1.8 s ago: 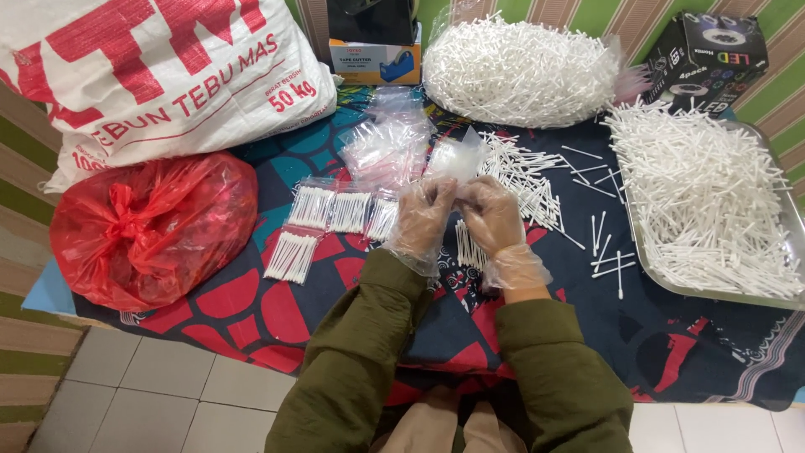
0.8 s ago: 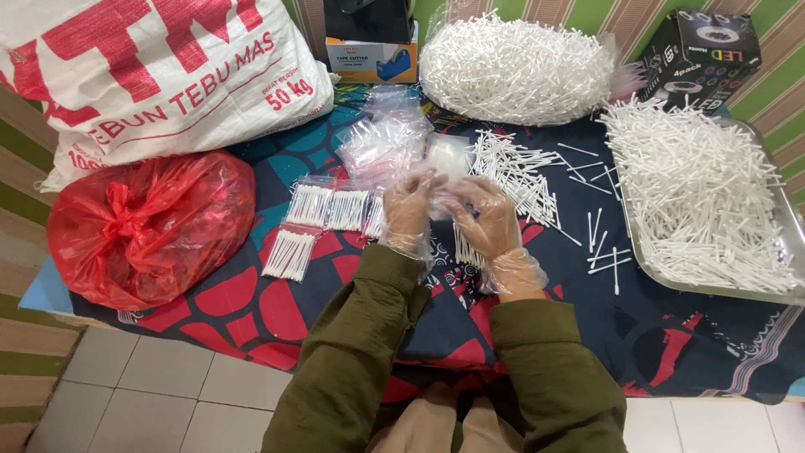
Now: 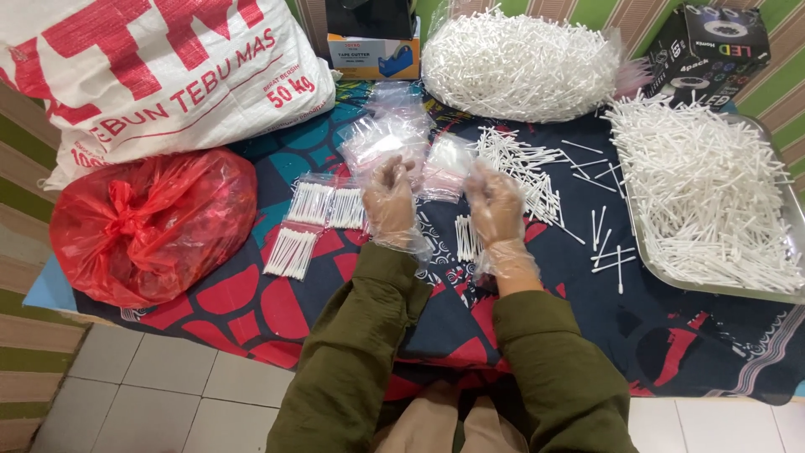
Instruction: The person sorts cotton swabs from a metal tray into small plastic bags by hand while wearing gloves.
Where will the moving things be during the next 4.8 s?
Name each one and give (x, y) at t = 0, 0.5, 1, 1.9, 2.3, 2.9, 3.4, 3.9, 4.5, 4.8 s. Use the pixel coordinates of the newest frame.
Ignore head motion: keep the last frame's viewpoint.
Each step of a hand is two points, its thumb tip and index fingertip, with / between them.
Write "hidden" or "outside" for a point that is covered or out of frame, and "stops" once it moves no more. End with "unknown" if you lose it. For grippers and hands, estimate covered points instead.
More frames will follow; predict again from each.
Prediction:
small clear zip bag: (475, 184) (476, 186) (467, 191) (480, 195) (471, 200) (472, 198) (471, 199) (471, 199) (477, 201) (478, 203)
left hand: (402, 167)/(400, 155) (407, 164)/(410, 155) (449, 183)/(458, 182) (474, 205)/(483, 200) (476, 201)/(471, 200) (474, 198)/(472, 203) (468, 199)/(471, 208) (475, 204)/(483, 211) (499, 207)/(497, 201) (483, 202)/(480, 205)
right hand: (469, 175)/(471, 162) (470, 182)/(479, 160) (466, 211)/(456, 204) (482, 202)/(484, 201) (475, 208)/(470, 207) (482, 205)/(478, 205) (474, 208)/(471, 205) (478, 205)/(476, 205) (480, 205)/(482, 206) (476, 208)/(477, 213)

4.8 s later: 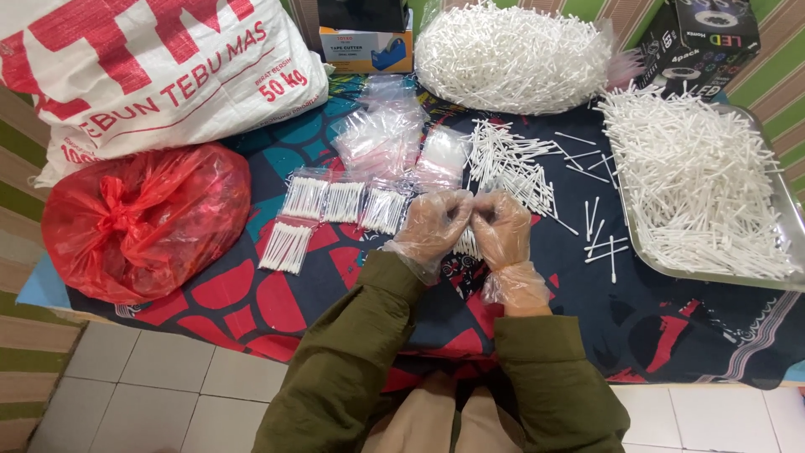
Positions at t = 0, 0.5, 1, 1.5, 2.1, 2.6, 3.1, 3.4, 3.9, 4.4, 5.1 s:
small clear zip bag: (472, 198) (468, 195) (471, 189) (468, 190) (465, 194) (463, 193) (465, 190) (459, 195) (440, 194) (449, 187) (451, 193)
left hand: (476, 197)/(473, 200) (469, 192)/(469, 198) (465, 192)/(470, 200) (475, 190)/(477, 199) (466, 191)/(463, 199) (468, 189)/(467, 199) (460, 202)/(468, 172) (453, 203)/(472, 179) (446, 195)/(443, 196) (457, 195)/(443, 204) (441, 178)/(440, 194)
right hand: (470, 203)/(470, 208) (469, 198)/(467, 198) (461, 199)/(466, 198) (469, 198)/(464, 199) (464, 199)/(463, 201) (466, 197)/(465, 195) (470, 203)/(469, 205) (466, 203)/(464, 210) (447, 210)/(434, 206) (463, 195)/(457, 194) (496, 184)/(487, 201)

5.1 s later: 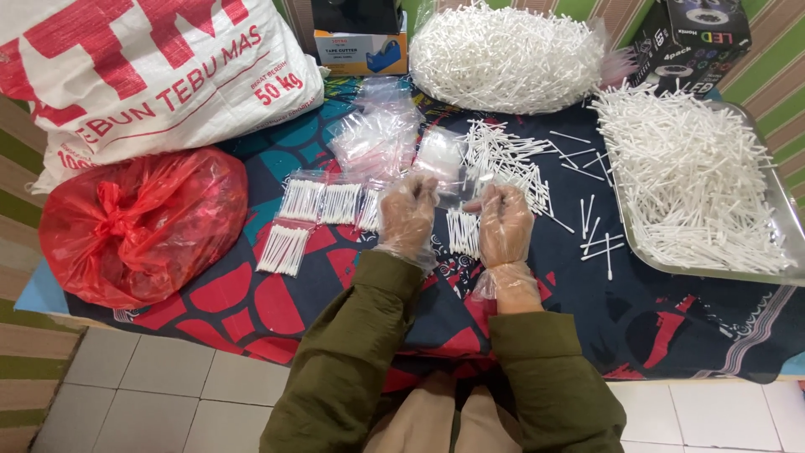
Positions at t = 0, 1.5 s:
left hand: (435, 178)/(435, 194) (453, 186)/(435, 160)
right hand: (489, 183)/(480, 200) (499, 200)/(493, 200)

